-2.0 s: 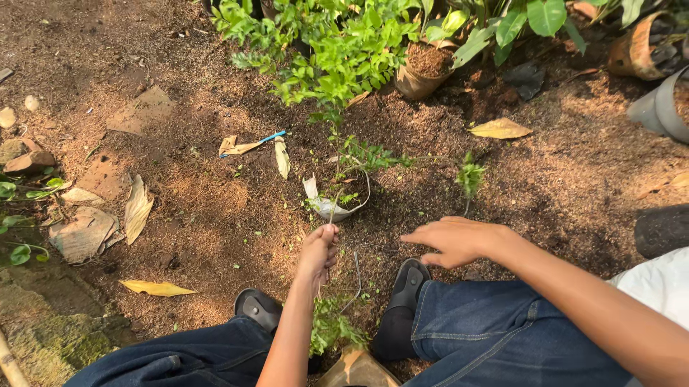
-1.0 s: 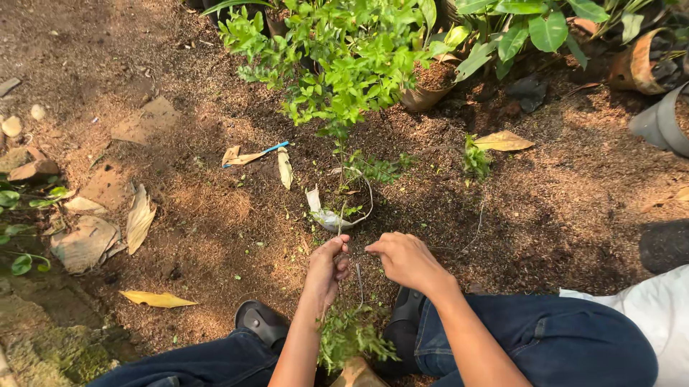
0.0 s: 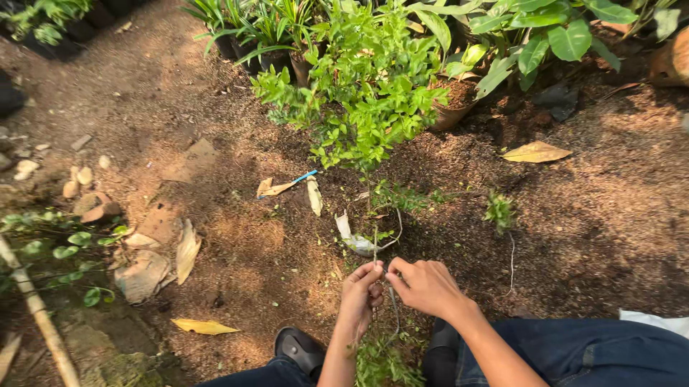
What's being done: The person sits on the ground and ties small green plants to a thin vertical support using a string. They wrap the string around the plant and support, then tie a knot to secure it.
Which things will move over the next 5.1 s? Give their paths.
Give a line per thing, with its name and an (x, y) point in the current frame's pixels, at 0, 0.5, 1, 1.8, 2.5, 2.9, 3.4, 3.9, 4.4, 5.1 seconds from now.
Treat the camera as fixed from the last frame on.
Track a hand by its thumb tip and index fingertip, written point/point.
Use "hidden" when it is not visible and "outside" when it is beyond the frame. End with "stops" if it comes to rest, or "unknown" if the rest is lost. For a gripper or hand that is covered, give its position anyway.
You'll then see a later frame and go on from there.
left hand: (378, 266)/(380, 264) (378, 268)/(376, 268) (377, 269)/(377, 268) (375, 266)/(374, 267) (371, 263)/(374, 265) (375, 266)/(377, 267) (373, 265)/(377, 267) (368, 262)/(374, 261) stops
right hand: (389, 275)/(396, 275) (391, 275)/(392, 271) (390, 269)/(387, 272) (392, 271)/(389, 269) (388, 268)/(391, 271) (388, 269)/(396, 279) (387, 266)/(400, 284) (386, 264)/(390, 265) (391, 276)/(380, 267) (384, 285)/(382, 283)

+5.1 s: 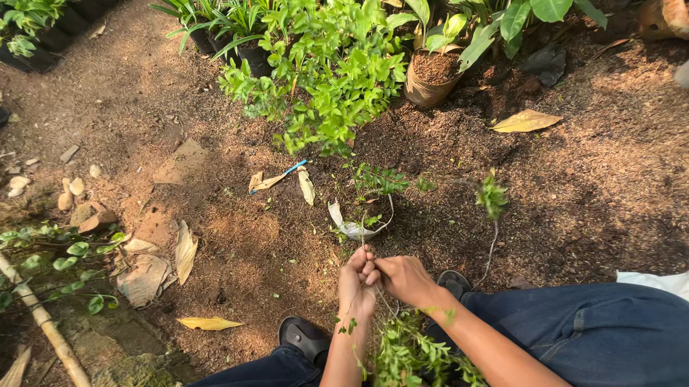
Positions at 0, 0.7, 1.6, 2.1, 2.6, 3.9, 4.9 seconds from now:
small leafy sapling: (363, 242) (364, 239) (367, 238) (366, 243) (370, 246) (379, 248) (377, 245)
left hand: (360, 252)/(365, 247) (361, 252)/(369, 244) (367, 247)/(371, 244) (367, 247)/(376, 263) (364, 252)/(391, 277) (375, 264)/(379, 270) (393, 263)/(394, 263)
right hand: (381, 271)/(378, 270) (401, 268)/(375, 260) (368, 277)/(365, 277) (392, 266)/(395, 274) (399, 263)/(374, 245) (388, 261)/(392, 263) (391, 241)/(392, 258)

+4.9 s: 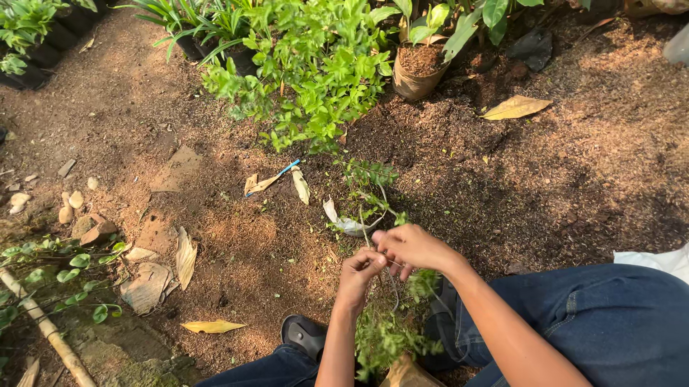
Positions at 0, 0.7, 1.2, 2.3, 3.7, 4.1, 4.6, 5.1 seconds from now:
small leafy sapling: (367, 242) (368, 241) (369, 243) (362, 242) (359, 242) stops
thin gray tying wire: (395, 290) (389, 281) (385, 274) (390, 283) (388, 284) (380, 288) (391, 285) (389, 287)
left hand: (384, 259)/(385, 259) (367, 249)/(376, 249) (369, 252)/(376, 252) (362, 251)/(373, 245) (359, 247)/(366, 245) (349, 246)/(355, 241) (347, 243)/(354, 243) (352, 243)/(360, 246)
right hand: (380, 238)/(383, 254) (380, 240)/(381, 246) (382, 231)/(378, 245) (374, 254)/(380, 260) (396, 264)/(394, 261) (388, 274)/(377, 273) (383, 242)/(373, 260) (423, 217)/(421, 207)

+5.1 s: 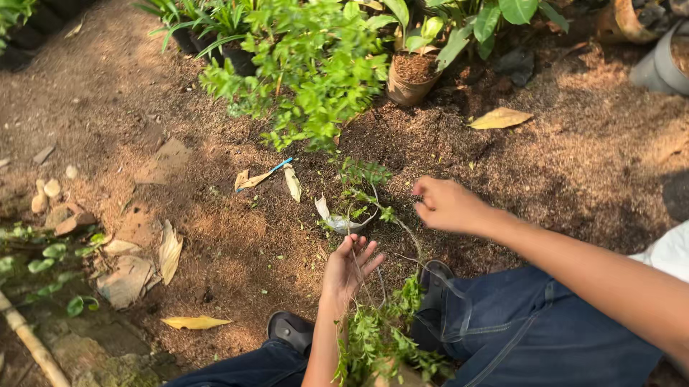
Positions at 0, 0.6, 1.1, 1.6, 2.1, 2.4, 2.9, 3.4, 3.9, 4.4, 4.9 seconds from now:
small leafy sapling: (351, 239) (342, 238) (340, 236) (343, 237) (340, 235) (340, 236) (339, 236) (337, 235) stops
left hand: (348, 238)/(356, 240) (336, 239)/(344, 239) (336, 241)/(345, 241) (338, 241)/(347, 240) (336, 240)/(344, 240) (335, 240)/(344, 239) stops
right hand: (419, 214)/(417, 205) (433, 262)/(431, 265) (489, 194)/(482, 181) (449, 279)/(444, 269) (437, 295)/(427, 288) (441, 293)/(427, 288) (445, 284)/(426, 279) (435, 299)/(424, 295) (429, 292)/(413, 304) (442, 275)/(418, 286) (453, 277)/(437, 286)

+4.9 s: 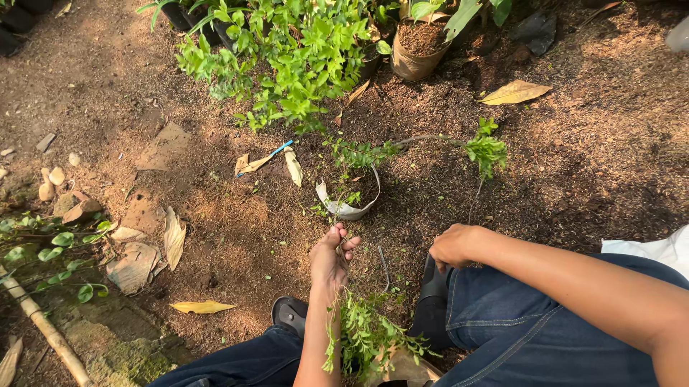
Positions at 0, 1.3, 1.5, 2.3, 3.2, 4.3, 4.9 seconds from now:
small leafy sapling: (335, 221) (349, 225) (352, 226) (361, 226) (383, 200) (395, 198) (375, 208)
thin gray tying wire: (384, 269) (379, 278) (379, 284) (379, 286) (387, 253) (393, 259) (393, 268)
left hand: (333, 229)/(343, 225) (349, 229)/(357, 227) (350, 228)/(359, 226) (361, 226)/(376, 229) (375, 267)/(387, 276) (410, 291)/(427, 281) (464, 302)/(465, 272)
right hand: (459, 264)/(442, 272) (365, 280)/(377, 272) (365, 283)/(374, 280) (374, 275)/(387, 281) (394, 213)/(384, 206) (403, 212)/(393, 199) (378, 218)/(380, 212)

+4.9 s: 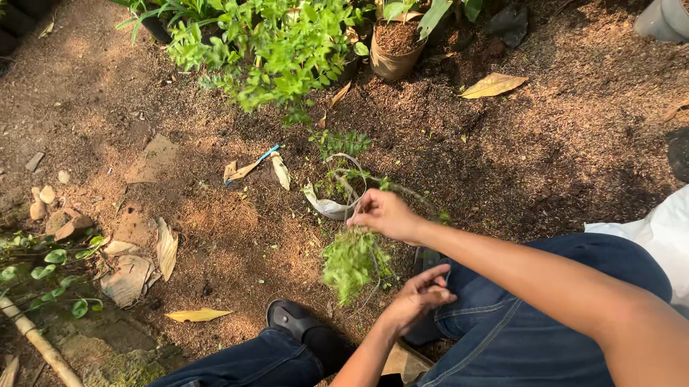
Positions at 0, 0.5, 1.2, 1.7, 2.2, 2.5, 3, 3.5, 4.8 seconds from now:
small leafy sapling: (353, 210) (357, 214) (354, 223) (352, 223) (354, 221) (358, 224) (362, 220) (362, 227) (334, 233)
thin gray tying wire: (376, 269) (368, 278) (355, 261) (354, 264) (363, 276) (363, 274) (365, 274) (365, 280) (362, 268)
left hand: (446, 298)/(447, 269) (341, 292)/(342, 287) (353, 240)/(356, 234) (350, 243)/(351, 233) (348, 247)/(352, 243) (342, 249)/(346, 246) (337, 256)/(345, 245) (370, 251)/(371, 241) (359, 248)/(340, 248)
right hand: (356, 220)/(359, 214) (365, 230)/(365, 224) (365, 244)/(362, 236) (359, 239)/(353, 243) (353, 238)/(359, 236) (359, 236)/(363, 232) (363, 230)/(371, 228) (364, 237)/(371, 235) (360, 239)/(357, 247)

